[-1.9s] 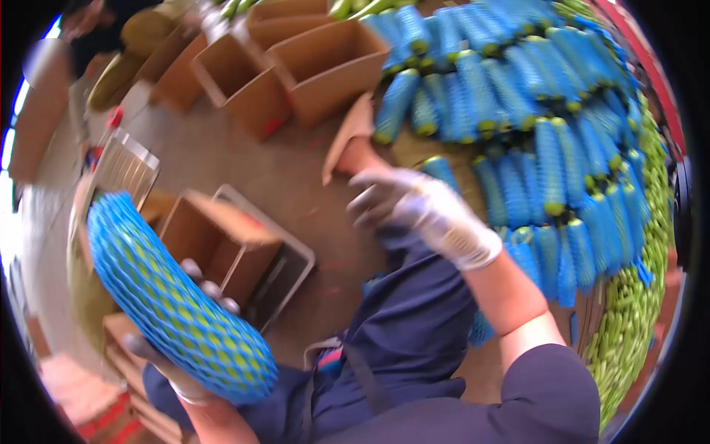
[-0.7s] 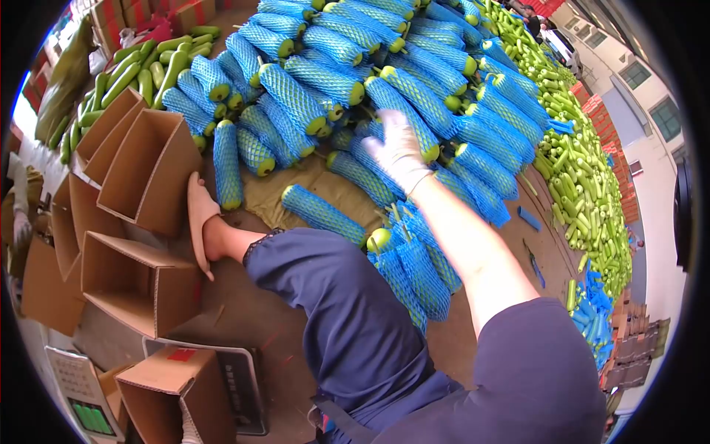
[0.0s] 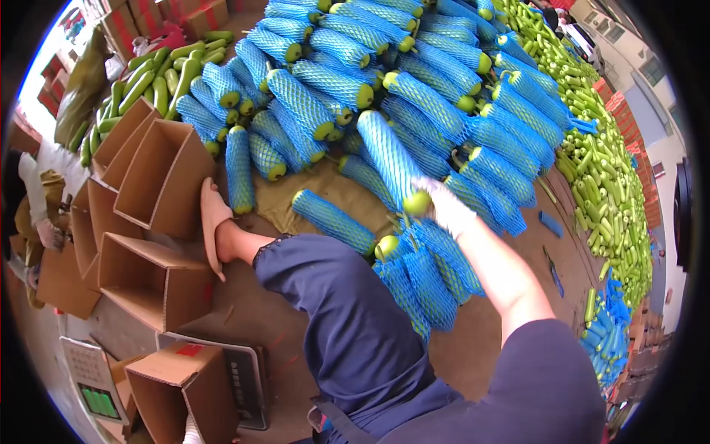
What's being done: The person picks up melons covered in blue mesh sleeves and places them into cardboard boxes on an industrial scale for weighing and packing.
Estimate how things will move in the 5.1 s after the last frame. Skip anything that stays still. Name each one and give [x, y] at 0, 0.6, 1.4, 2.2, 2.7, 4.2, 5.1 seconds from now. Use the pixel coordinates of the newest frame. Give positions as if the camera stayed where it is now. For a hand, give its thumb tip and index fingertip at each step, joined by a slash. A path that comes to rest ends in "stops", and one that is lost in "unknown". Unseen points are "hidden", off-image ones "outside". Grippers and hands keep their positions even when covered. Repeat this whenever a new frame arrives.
melon in blue mesh sleeve: [390, 158] [344, 198] [344, 198] hidden hidden hidden hidden
melon in blue mesh sleeve: [300, 103] [300, 103] [292, 104] [350, 196] stops
melon in blue mesh sleeve: hidden [388, 168] hidden [382, 163] [369, 166] outside [347, 167]
right hand: [412, 178]/[407, 183] [338, 173]/[348, 143] [288, 133]/[316, 106] [378, 183]/[393, 162] [373, 190]/[389, 164] outside/[139, 433] [350, 187]/[364, 158]

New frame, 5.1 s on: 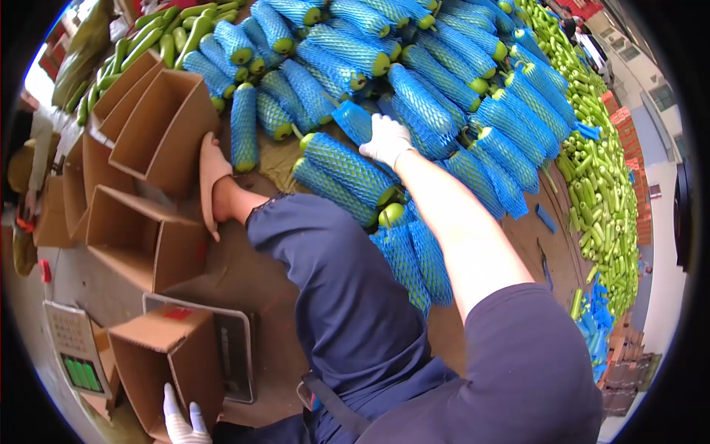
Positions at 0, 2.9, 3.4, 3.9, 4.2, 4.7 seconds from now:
melon in blue mesh sleeve: [477, 186] [477, 186] [464, 207] [450, 228] [444, 227] [451, 231]

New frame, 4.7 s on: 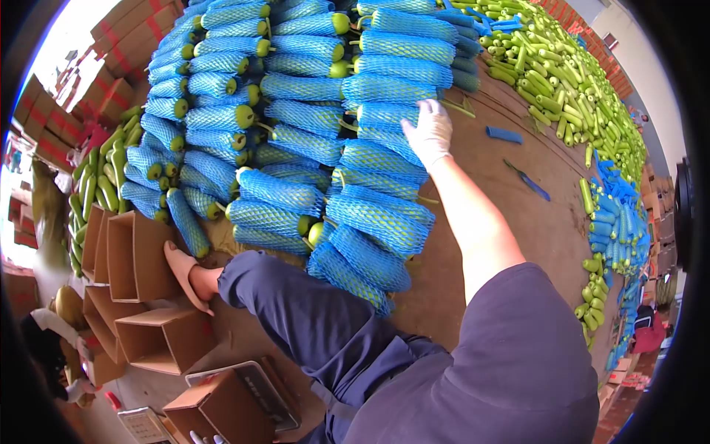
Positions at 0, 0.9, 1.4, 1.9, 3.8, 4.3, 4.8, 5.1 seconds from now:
melon in blue mesh sleeve: [388, 91] hidden hidden [401, 57] hidden hidden hidden outside

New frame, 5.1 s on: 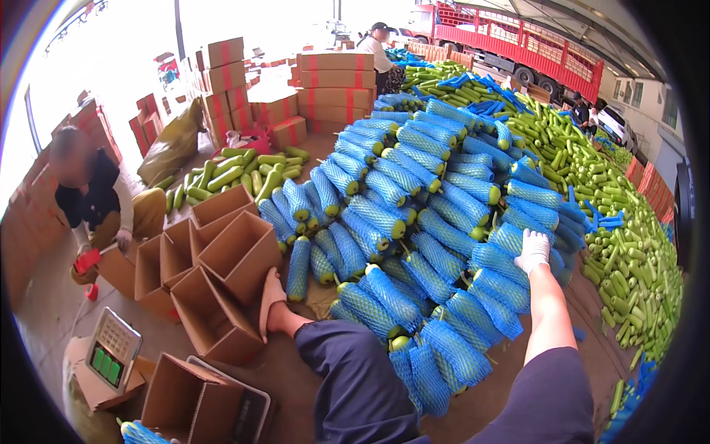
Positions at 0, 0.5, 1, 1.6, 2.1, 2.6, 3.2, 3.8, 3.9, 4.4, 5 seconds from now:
melon in blue mesh sleeve: [144, 435] [139, 402] [133, 375] [152, 383] [171, 396] [184, 393] [180, 391] hidden hidden hidden hidden
melon in blue mesh sleeve: [521, 245] [405, 339] [350, 376] [340, 382] [345, 384] [350, 385] [295, 388] [174, 402] [189, 407] [206, 409] hidden
left hand: outside/[158, 435] [106, 403]/[118, 377] [141, 389]/[126, 358] [165, 396]/[141, 369] [167, 406]/[161, 404] [172, 403]/[174, 402] [174, 397]/[178, 395] [176, 419]/[164, 385] [192, 425]/[183, 392] [218, 426]/[201, 405] [172, 414]/[164, 403]
right hand: [516, 258]/[528, 231] [413, 322]/[393, 325] [343, 355]/[330, 367] [328, 363]/[326, 370] [342, 364]/[329, 372] [348, 366]/[333, 377] [274, 373]/[280, 377] [259, 347]/[269, 318] [296, 335]/[305, 310] [372, 336]/[377, 317] [492, 290]/[505, 269]

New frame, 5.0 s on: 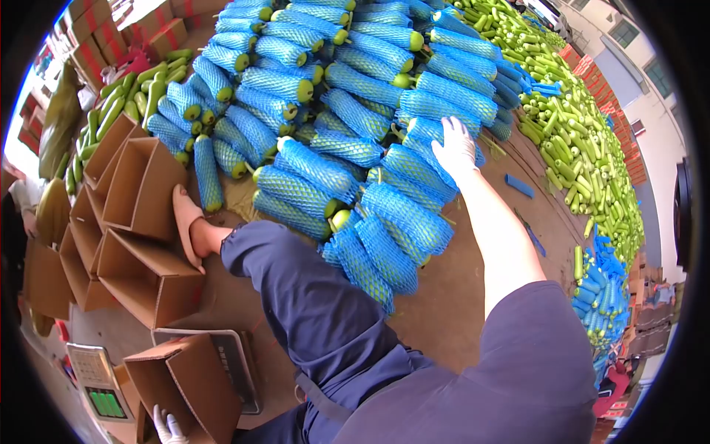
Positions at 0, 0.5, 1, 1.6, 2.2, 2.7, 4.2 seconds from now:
melon in blue mesh sleeve: [437, 110] [436, 108] [435, 110] [423, 117] [212, 299] [158, 428] [179, 411]
left hand: [169, 417]/[157, 407] [171, 428]/[158, 418] [170, 431]/[156, 418] [164, 442]/[152, 429] [204, 422]/[178, 411] outside/[194, 434] outside
right hand: [434, 142]/[445, 118] [440, 124]/[455, 105] [438, 129]/[456, 104] [433, 136]/[448, 105] [243, 311]/[235, 270] [170, 419]/[148, 400] [189, 398]/[162, 397]

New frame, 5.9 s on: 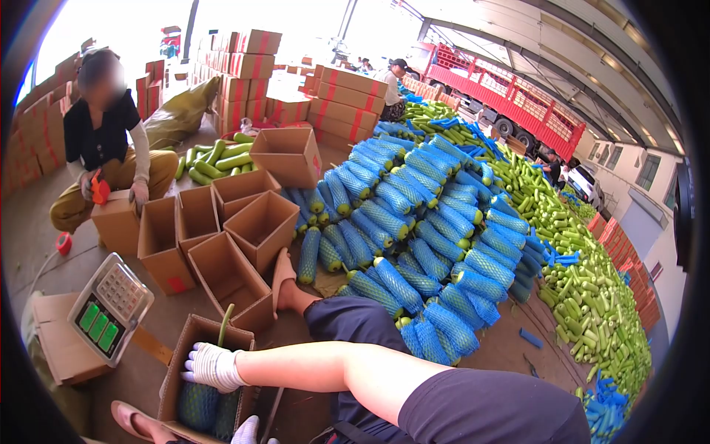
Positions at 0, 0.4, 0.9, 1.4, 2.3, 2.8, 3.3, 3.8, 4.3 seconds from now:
melon in blue mesh sleeve: [201, 395] [201, 396] [200, 395] [202, 388] [201, 387] [201, 387] [194, 384] [201, 391] [195, 376]
right hand: [223, 390]/[190, 374] [223, 390]/[190, 374] [222, 390]/[190, 373] [228, 371]/[198, 348] [249, 323]/[233, 297] [237, 317]/[223, 298] [195, 337]/[195, 332] [206, 357]/[201, 348] [268, 371]/[251, 357]

